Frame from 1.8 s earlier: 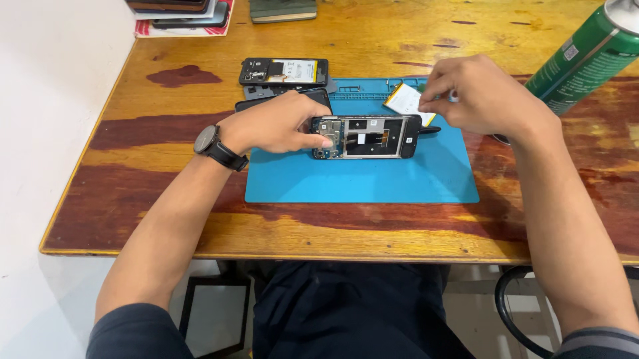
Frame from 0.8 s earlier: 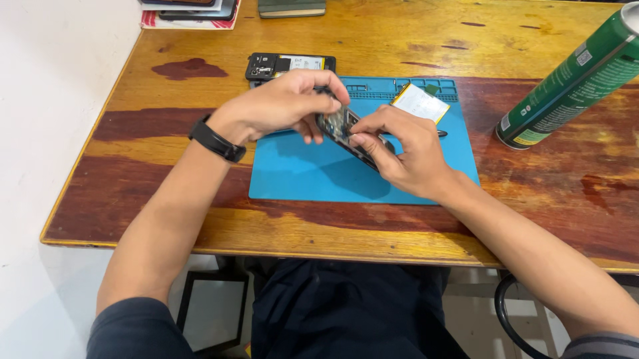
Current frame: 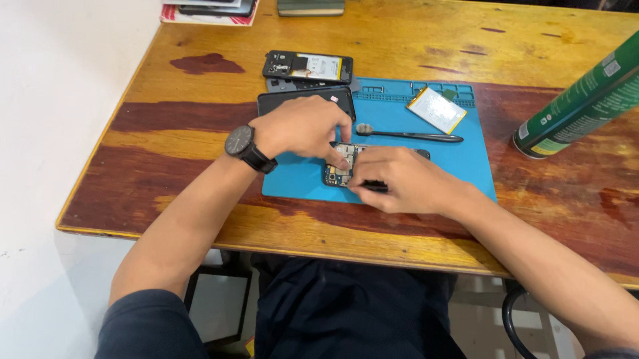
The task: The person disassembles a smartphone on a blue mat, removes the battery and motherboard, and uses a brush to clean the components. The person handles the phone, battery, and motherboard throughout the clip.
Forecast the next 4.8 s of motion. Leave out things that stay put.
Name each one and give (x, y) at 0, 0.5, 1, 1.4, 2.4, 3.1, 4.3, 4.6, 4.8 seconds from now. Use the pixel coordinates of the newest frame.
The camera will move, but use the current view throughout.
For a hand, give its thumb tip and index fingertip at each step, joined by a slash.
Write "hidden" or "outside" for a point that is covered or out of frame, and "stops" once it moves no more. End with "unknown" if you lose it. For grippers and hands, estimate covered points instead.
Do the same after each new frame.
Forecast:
opened smartphone with exposed motherboard: (371, 168) (374, 157) (373, 152) (376, 153) (377, 155) (373, 152) (364, 146) (370, 133) (368, 137)
left hand: (342, 174)/(340, 141) (345, 170)/(356, 135) (327, 171)/(354, 130) (326, 172)/(349, 131) (326, 166)/(345, 133) (326, 163)/(342, 130) (346, 182)/(325, 146) (356, 181)/(329, 139) (335, 175)/(332, 130)
right hand: (359, 193)/(355, 187) (364, 187)/(369, 180) (368, 183)/(370, 175) (360, 184)/(360, 174) (343, 185)/(347, 180) (353, 188)/(345, 177) (379, 154)/(358, 140) (375, 177)/(370, 170) (372, 187)/(364, 179)

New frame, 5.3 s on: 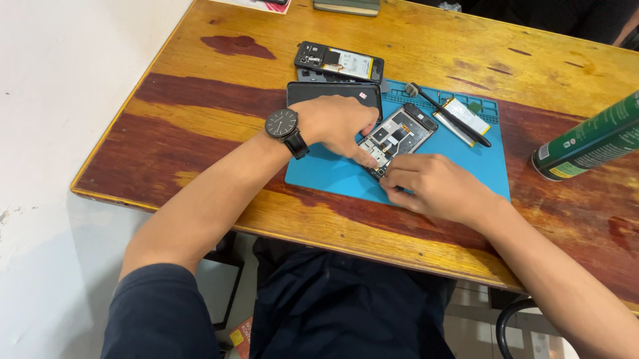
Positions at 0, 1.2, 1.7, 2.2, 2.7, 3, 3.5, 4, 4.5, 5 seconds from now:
left hand: (370, 169)/(358, 132) (367, 171)/(348, 141) (371, 183)/(385, 154) (376, 187)/(400, 152) (376, 187)/(402, 151) stops
right hand: (388, 195)/(388, 186) (383, 190)/(389, 187) (424, 154)/(417, 142) (417, 185)/(403, 178) (417, 196)/(416, 189) (424, 200)/(427, 194) (436, 202)/(422, 187) (424, 207)/(416, 190) (413, 205)/(403, 190) (406, 202)/(399, 190)

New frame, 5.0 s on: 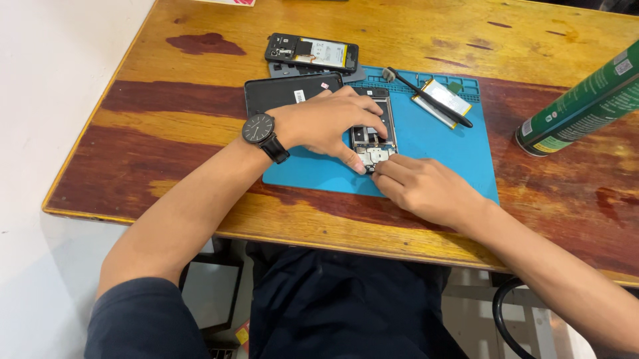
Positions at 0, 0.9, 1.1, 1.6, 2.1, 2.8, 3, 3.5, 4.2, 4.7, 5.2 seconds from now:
opened smartphone with exposed motherboard: (373, 132) (372, 134) (371, 134) (372, 133) (383, 132) (372, 147) (370, 148) (370, 149) (368, 150) (366, 154) (366, 155)
left hand: (357, 178)/(384, 138) (354, 177)/(380, 138) (352, 176)/(380, 138) (352, 178)/(382, 140) (390, 189)/(413, 112) (352, 203)/(401, 120) (349, 203)/(398, 121) (346, 205)/(398, 122) (348, 206)/(399, 122) (342, 211)/(399, 122) (339, 210)/(395, 122)
right hand: (393, 191)/(384, 179) (377, 190)/(377, 183) (374, 188)/(377, 184) (405, 187)/(412, 184) (418, 165)/(414, 159) (391, 182)/(388, 174) (387, 187)/(383, 180) (389, 178)/(388, 173) (387, 174)/(386, 169) (390, 157)/(392, 155) (397, 138)/(398, 136)

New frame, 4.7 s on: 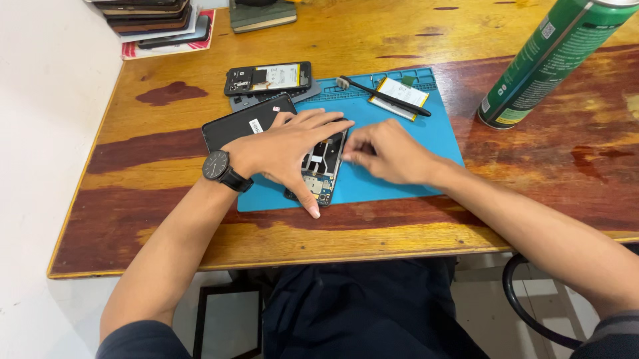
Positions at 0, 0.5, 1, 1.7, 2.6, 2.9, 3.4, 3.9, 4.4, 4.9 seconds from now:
left hand: (308, 221)/(347, 124) (305, 221)/(343, 125) (308, 222)/(346, 113) (304, 225)/(350, 121) (303, 228)/(346, 123) (301, 225)/(346, 125) (314, 215)/(339, 107) (317, 215)/(341, 111) stops
right hand: (347, 159)/(348, 156) (350, 140)/(352, 137) (349, 154)/(349, 152) (359, 131)/(360, 129) (349, 147)/(350, 146) (348, 157)/(351, 157) (343, 165)/(346, 166) (344, 175)/(341, 174) (340, 185)/(337, 183) (334, 188)/(333, 185)

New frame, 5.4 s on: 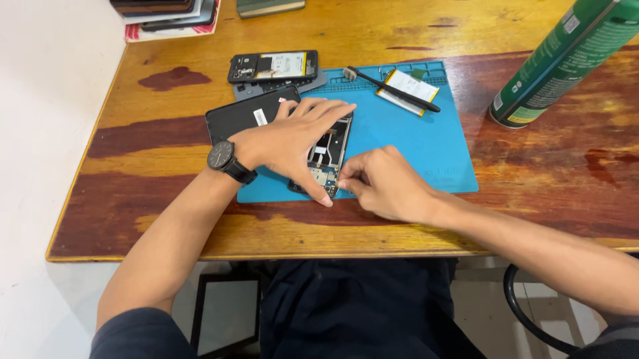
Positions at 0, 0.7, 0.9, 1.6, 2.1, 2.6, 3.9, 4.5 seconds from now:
opened smartphone with exposed motherboard: (326, 154) (328, 139) stops
left hand: (320, 209)/(351, 106) (329, 192)/(337, 93) (326, 191)/(336, 96) (326, 190)/(334, 97) (325, 190)/(334, 99) stops
right hand: (345, 184)/(345, 185) (359, 158)/(361, 157) (359, 164)/(362, 163) (360, 169)/(358, 168) (359, 163)/(355, 160) (361, 164)/(359, 163) (356, 158)/(357, 157) (355, 162)/(356, 160)

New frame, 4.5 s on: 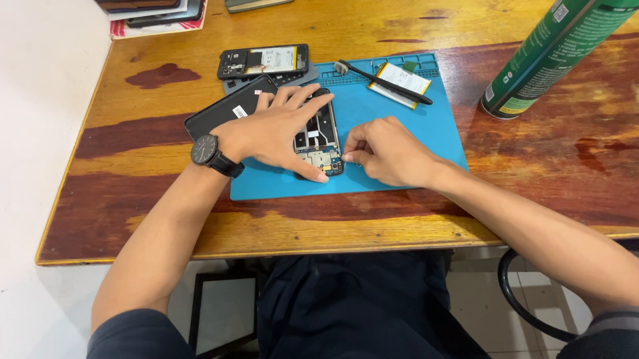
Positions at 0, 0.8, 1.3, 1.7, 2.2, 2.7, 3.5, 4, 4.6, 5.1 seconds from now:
thin white antenna cable: hidden (347, 168) (359, 175) (351, 146) (364, 121) (361, 121) (359, 100) (349, 101) (359, 105) hidden
left hand: (318, 188)/(325, 98) (316, 188)/(325, 99) (318, 187)/(326, 98) (341, 175)/(341, 95) (346, 126)/(345, 103) (352, 123)/(352, 119) (345, 104)/(345, 99) (325, 88)/(333, 94) (343, 118)/(342, 95) (324, 192)/(340, 131)
right hand: (347, 157)/(348, 156) (348, 164)/(347, 162) (351, 174)/(353, 171) (351, 141)/(353, 146) (368, 115)/(351, 105) (366, 118)/(354, 91) (358, 107)/(346, 116) (357, 118)/(357, 135) (372, 108)/(364, 104) (368, 132)/(366, 126)

